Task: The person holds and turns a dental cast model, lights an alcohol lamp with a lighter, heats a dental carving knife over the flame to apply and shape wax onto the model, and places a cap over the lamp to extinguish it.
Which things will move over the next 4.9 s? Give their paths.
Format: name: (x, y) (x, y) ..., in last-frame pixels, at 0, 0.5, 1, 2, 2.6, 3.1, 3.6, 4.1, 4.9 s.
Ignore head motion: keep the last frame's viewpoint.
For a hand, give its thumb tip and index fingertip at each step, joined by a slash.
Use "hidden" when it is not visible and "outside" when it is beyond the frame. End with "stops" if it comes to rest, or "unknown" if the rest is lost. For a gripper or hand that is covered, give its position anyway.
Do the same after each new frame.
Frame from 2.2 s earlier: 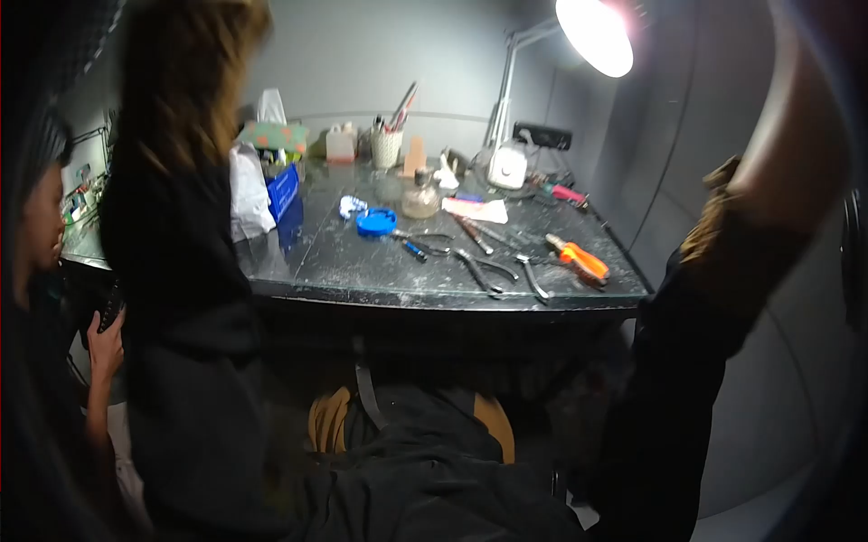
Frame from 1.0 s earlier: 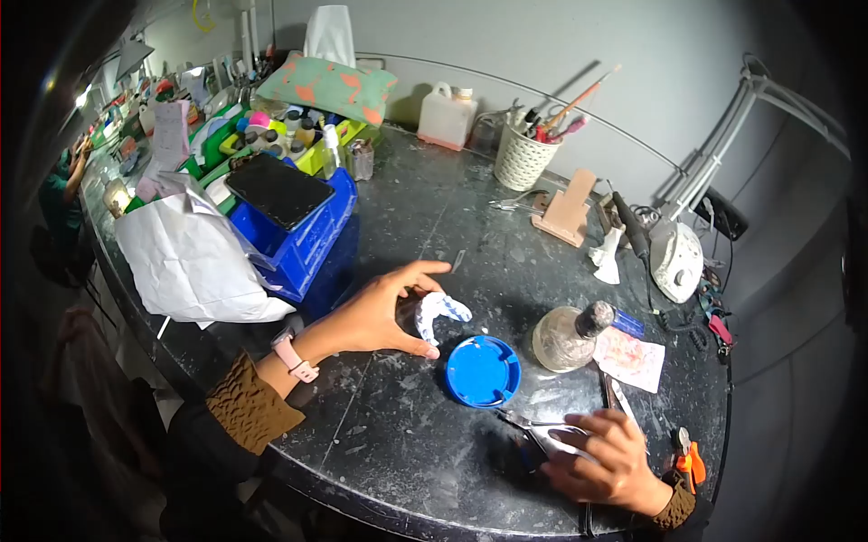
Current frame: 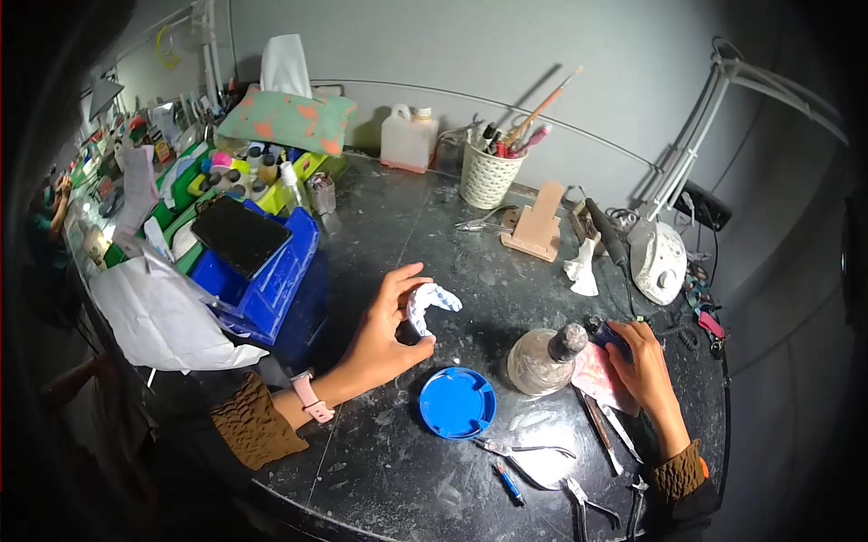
blue-white dental cast model: (427, 301) (451, 333) (451, 333) (451, 333) (451, 333) (451, 333) (451, 333) (451, 333) (518, 244)
blue lighter: (610, 337) (635, 337) (641, 357) (638, 362) (629, 336) (628, 351) (618, 352) (633, 339) (633, 339)
pink wax sheet on white paper: (599, 375) (599, 375) (599, 375) (599, 375) (599, 375) (599, 375) (599, 375) (595, 372) (642, 364)
left hand: (437, 343)/(425, 266) (418, 335)/(440, 274) (428, 286)/(433, 249) (454, 188)/(448, 184) (452, 157)/(453, 169) (446, 217)/(437, 231) (425, 218)/(425, 213) (473, 319)/(458, 294) (505, 244)/(511, 224)
right hand: (614, 350)/(615, 326) (648, 354)/(647, 335) (626, 354)/(642, 364) (621, 357)/(639, 364) (643, 333)/(638, 345) (638, 352)/(636, 351) (645, 353)/(638, 345) (595, 405)/(613, 351) (640, 378)/(651, 371)

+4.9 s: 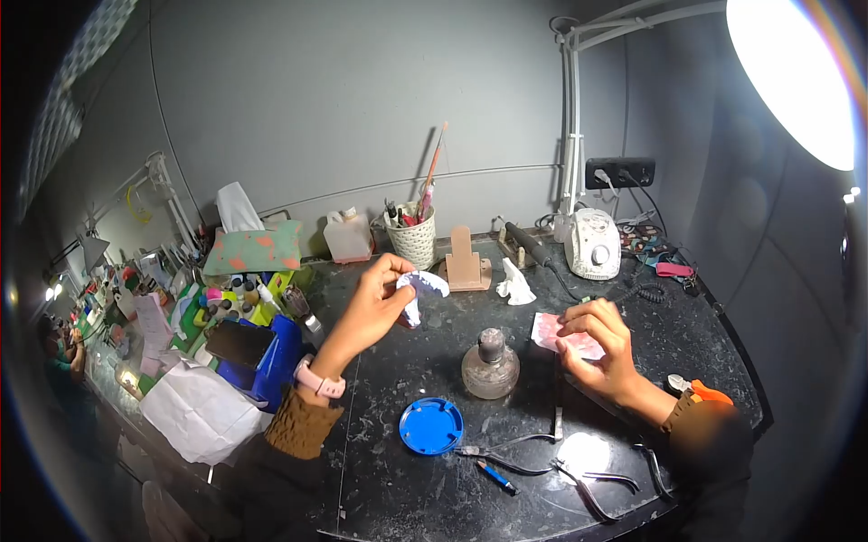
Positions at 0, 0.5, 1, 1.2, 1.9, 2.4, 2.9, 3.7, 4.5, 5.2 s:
blue-white dental cast model: (418, 287) (517, 353) (550, 321) (551, 323) (561, 321) (569, 331) (574, 350) (564, 374) (583, 407) (489, 293)
left hand: (409, 291)/(410, 275) (510, 354)/(512, 329) (541, 370)/(517, 301) (537, 366)/(514, 304) (523, 354)/(512, 304) (517, 363)/(514, 310) (518, 398)/(500, 317) (517, 447)/(498, 352) (552, 403)/(554, 369) (466, 308)/(467, 268)
right hand: (562, 349)/(569, 339) (551, 385)/(552, 367) (572, 362)/(590, 336) (573, 365)/(595, 334) (578, 371)/(602, 337) (584, 385)/(610, 347) (580, 403)/(614, 365) (583, 408)/(611, 373) (588, 362)/(569, 346) (573, 327)/(549, 322)

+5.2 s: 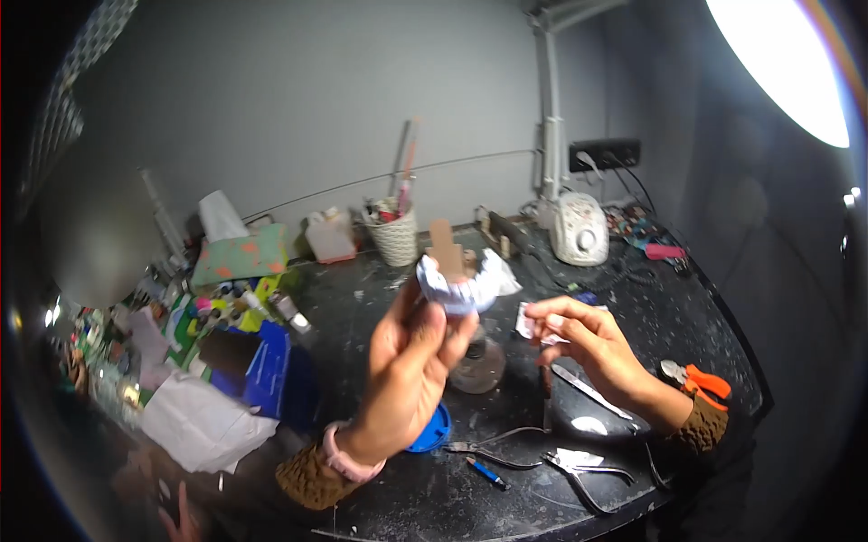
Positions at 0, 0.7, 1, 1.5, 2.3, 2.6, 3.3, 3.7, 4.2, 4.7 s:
blue-white dental cast model: (457, 290) (251, 461) (242, 489) (229, 483) (279, 475) (229, 459) (463, 407) (487, 396) (477, 408) (480, 420)
left hand: (432, 308)/(436, 265) (235, 483)/(238, 458) (227, 499)/(231, 487) (224, 493)/(226, 491) (248, 475)/(265, 450) (203, 463)/(193, 432) (431, 376)/(480, 384) (475, 450)/(475, 381) (487, 467)/(464, 387) (495, 483)/(454, 410)
right hand: (551, 320)/(527, 315) (546, 329)/(525, 334) (541, 333)/(523, 338) (538, 334)/(523, 340) (538, 340)/(521, 342) (541, 337)/(520, 342) (502, 433)/(498, 421) (513, 425)/(518, 411) (509, 424)/(516, 409) (504, 430)/(515, 407)

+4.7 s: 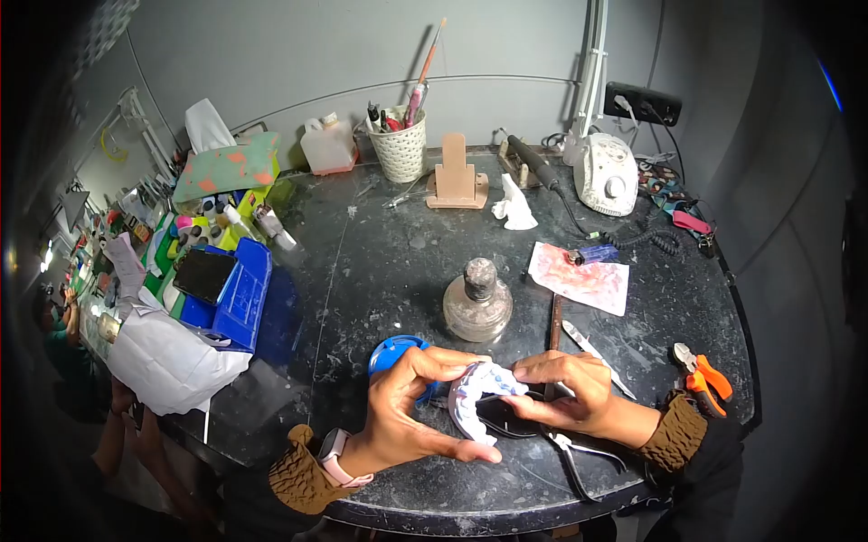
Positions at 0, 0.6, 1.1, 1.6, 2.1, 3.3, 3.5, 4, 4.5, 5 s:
blue-white dental cast model: (480, 386) (496, 373) (490, 378) (505, 369) (504, 372) (502, 373) (499, 374) (503, 402) (489, 375) (479, 375)
left hand: (486, 464)/(451, 371) (475, 404)/(472, 335) (461, 388)/(480, 344) (482, 415)/(477, 355) (488, 424)/(486, 377) (490, 433)/(479, 372) (496, 436)/(479, 365) (468, 398)/(464, 364) (477, 396)/(463, 320) (480, 402)/(453, 334)
right hand: (505, 399)/(523, 376) (528, 396)/(532, 384) (526, 396)/(529, 381) (523, 384)/(546, 372) (524, 383)/(551, 374) (523, 385)/(552, 373) (528, 383)/(550, 370) (528, 378)/(535, 360) (552, 372)/(549, 341) (506, 397)/(513, 363)

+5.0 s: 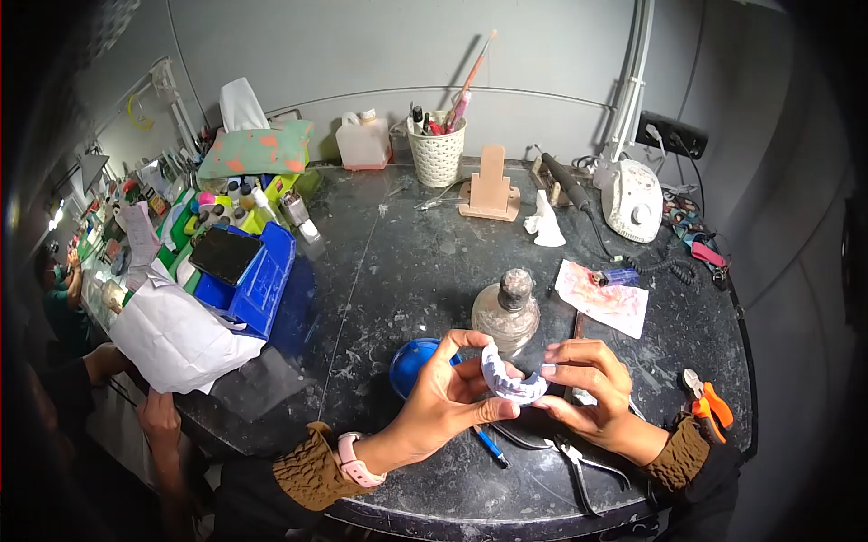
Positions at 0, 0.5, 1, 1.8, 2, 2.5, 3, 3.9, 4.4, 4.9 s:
blue-white dental cast model: (509, 382) (508, 382) (520, 389) (518, 393) (521, 398) (523, 389) (520, 414) (424, 282) (403, 299) (397, 299)
left hand: (507, 409)/(485, 340) (508, 409)/(480, 345) (510, 412)/(487, 352) (513, 415)/(482, 335) (507, 424)/(482, 353) (507, 407)/(494, 336) (480, 430)/(496, 404) (423, 313)/(410, 266) (420, 326)/(384, 266) (416, 324)/(376, 268)
right hand: (531, 406)/(545, 373) (530, 403)/(557, 384) (538, 399)/(553, 366) (536, 403)/(553, 372) (535, 403)/(552, 376) (543, 395)/(558, 369) (537, 407)/(539, 379) (544, 305)/(544, 244) (518, 318)/(519, 275) (520, 313)/(525, 276)

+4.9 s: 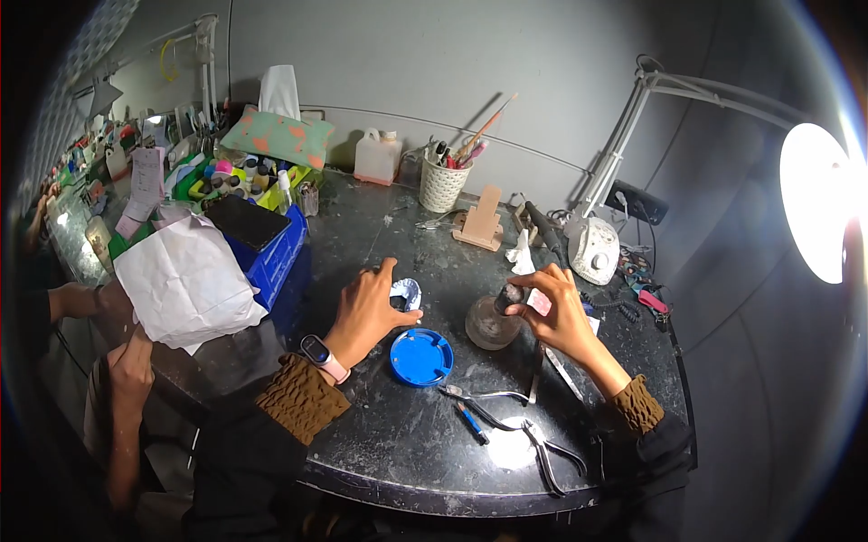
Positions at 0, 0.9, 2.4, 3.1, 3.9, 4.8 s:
blue-white dental cast model: (406, 293) (408, 272) (407, 275) (419, 279) (424, 287) (440, 295)
blue lighter: (578, 302) (574, 305) (542, 305) (564, 306) stops
wood-handled dental carving knife: (537, 367) (537, 367) (537, 367) (538, 371) (635, 284) (579, 350)
small dark alcohol lamp cap: (510, 297) (518, 366) stops
left hand: (419, 315)/(391, 264) (420, 298)/(392, 270) (416, 301)/(392, 267) (435, 305)/(409, 264) (451, 313)/(409, 274) (461, 331)/(419, 274)
right hand: (509, 312)/(516, 285) (576, 315)/(573, 300) (533, 305)/(547, 300) (560, 349)/(545, 344) (628, 280)/(618, 277) (568, 323)/(567, 318)

